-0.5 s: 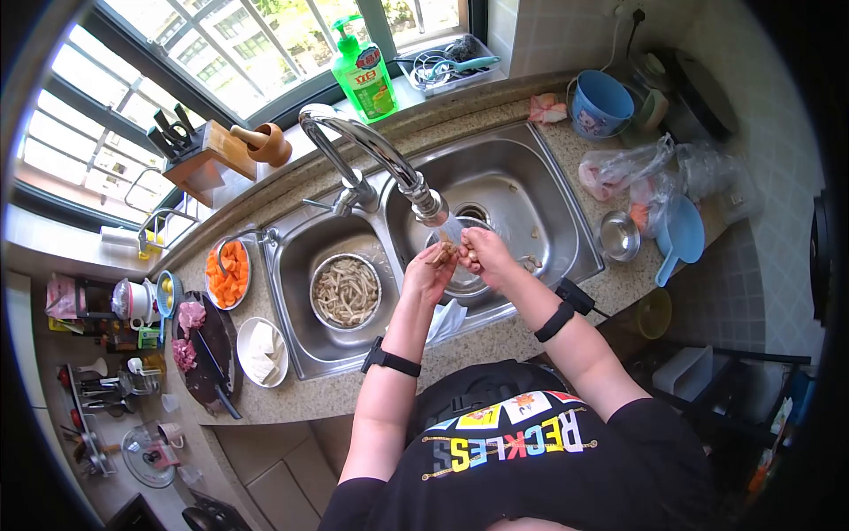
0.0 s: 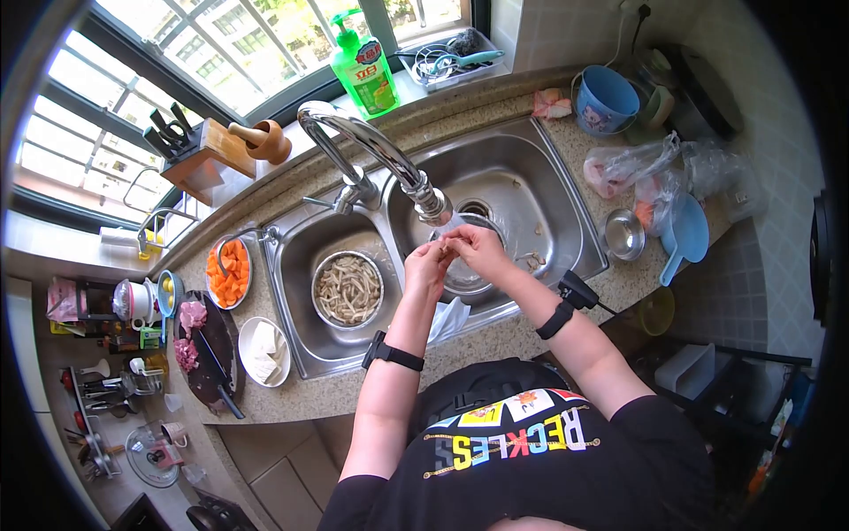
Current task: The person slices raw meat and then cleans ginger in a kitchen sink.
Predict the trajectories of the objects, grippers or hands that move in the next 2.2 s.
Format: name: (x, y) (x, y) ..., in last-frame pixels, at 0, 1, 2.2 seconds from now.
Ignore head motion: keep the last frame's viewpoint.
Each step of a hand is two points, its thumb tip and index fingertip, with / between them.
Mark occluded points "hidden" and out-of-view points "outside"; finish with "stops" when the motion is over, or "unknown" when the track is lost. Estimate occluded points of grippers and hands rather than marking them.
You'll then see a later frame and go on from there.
small piece of ginger: (444, 243) (443, 244) (474, 240)
left hand: (440, 234)/(445, 235) (441, 234)/(446, 234) (453, 215)/(449, 211)
right hand: (451, 235)/(447, 236) (454, 238)/(450, 240) (473, 214)/(470, 229)

